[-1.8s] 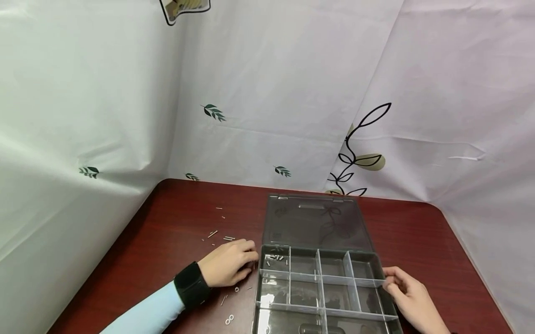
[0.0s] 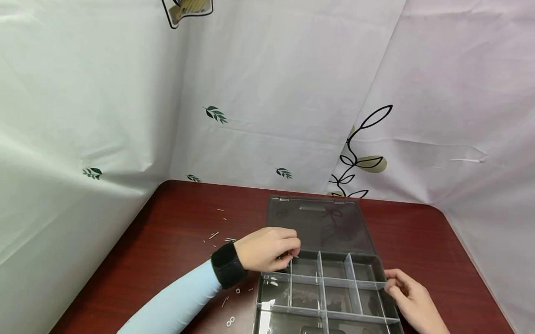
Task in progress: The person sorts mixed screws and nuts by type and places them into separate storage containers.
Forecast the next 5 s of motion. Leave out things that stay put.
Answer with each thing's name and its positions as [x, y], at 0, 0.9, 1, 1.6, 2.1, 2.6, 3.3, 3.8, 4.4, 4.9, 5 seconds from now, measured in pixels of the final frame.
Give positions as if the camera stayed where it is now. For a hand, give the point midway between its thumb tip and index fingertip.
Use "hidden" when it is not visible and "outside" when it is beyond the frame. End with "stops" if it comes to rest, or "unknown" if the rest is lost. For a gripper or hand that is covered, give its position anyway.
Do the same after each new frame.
long silver screw: [296, 257] [308, 270] stops
thick silver screw: [214, 235] hidden hidden [216, 233] [218, 233] [235, 236] [275, 273] hidden hidden hidden hidden
left hand: [292, 257] [267, 242] [254, 238] [219, 233] [219, 236] [233, 237] [270, 275] [281, 283] [243, 243] [237, 240] [237, 240]

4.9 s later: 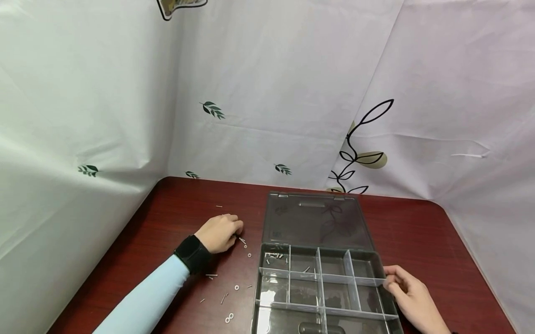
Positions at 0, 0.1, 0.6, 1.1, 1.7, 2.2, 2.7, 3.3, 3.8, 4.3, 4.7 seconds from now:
thick silver screw: [235, 235] [235, 235] [239, 233] [260, 245] [275, 295] stops
thick silver screw: [229, 237] [229, 237] [229, 237] [229, 237] [229, 237] hidden hidden [230, 237] [235, 236] [254, 250] [269, 275]
left hand: [235, 237] [235, 237] [235, 235] [255, 248] [283, 290] [258, 250] [239, 238] [229, 239] [232, 240] [251, 255] [266, 276]

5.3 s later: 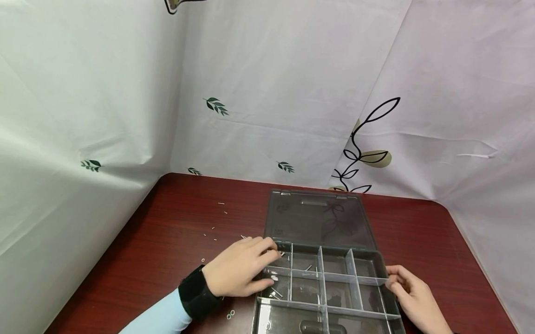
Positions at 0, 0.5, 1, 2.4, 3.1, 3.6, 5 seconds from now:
thick silver screw: [244, 237] [244, 237] [245, 238] [257, 252] hidden hidden hidden
left hand: [278, 272] [259, 247] [243, 240] [251, 256] [274, 275] [264, 269] [214, 275]

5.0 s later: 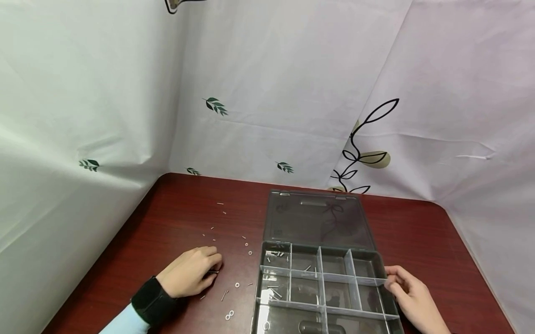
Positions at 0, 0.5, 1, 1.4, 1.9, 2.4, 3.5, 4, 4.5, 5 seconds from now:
thick silver screw: [215, 271] [220, 267] [247, 263] [270, 274] [270, 277] stops
thin silver screw: [221, 203] [221, 203] [221, 203] [221, 203] [221, 203] [221, 203] [220, 203] [221, 202] [237, 208] [267, 241]
left hand: [213, 275] [216, 272] [246, 266] [267, 278] [281, 278] [256, 239] [221, 207] [219, 205] [236, 211] [268, 245]

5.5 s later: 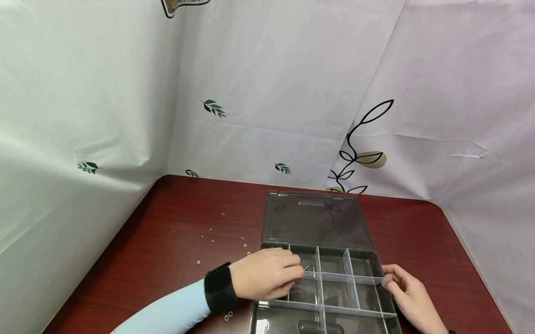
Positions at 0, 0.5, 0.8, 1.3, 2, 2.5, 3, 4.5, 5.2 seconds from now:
thin silver screw: [298, 278] [303, 289] stops
thin silver screw: [223, 296] [223, 296] [223, 296] [223, 296] [224, 294] [221, 290] [236, 271] [301, 293] [301, 293]
left hand: [297, 284] [301, 287] [270, 261] [241, 271] [223, 299] [217, 295] [230, 274] [277, 251] [228, 221]

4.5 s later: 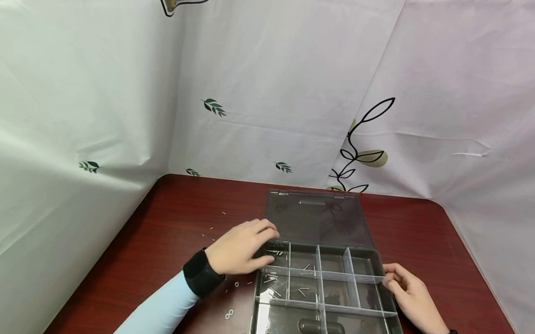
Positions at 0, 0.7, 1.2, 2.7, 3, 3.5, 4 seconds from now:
small silver screw: [223, 212] [224, 213] [224, 214] [270, 263] [286, 304] [284, 329] [284, 329]
left hand: [277, 250] [229, 220] [225, 217] [266, 267] [283, 308] [291, 297] [257, 239]

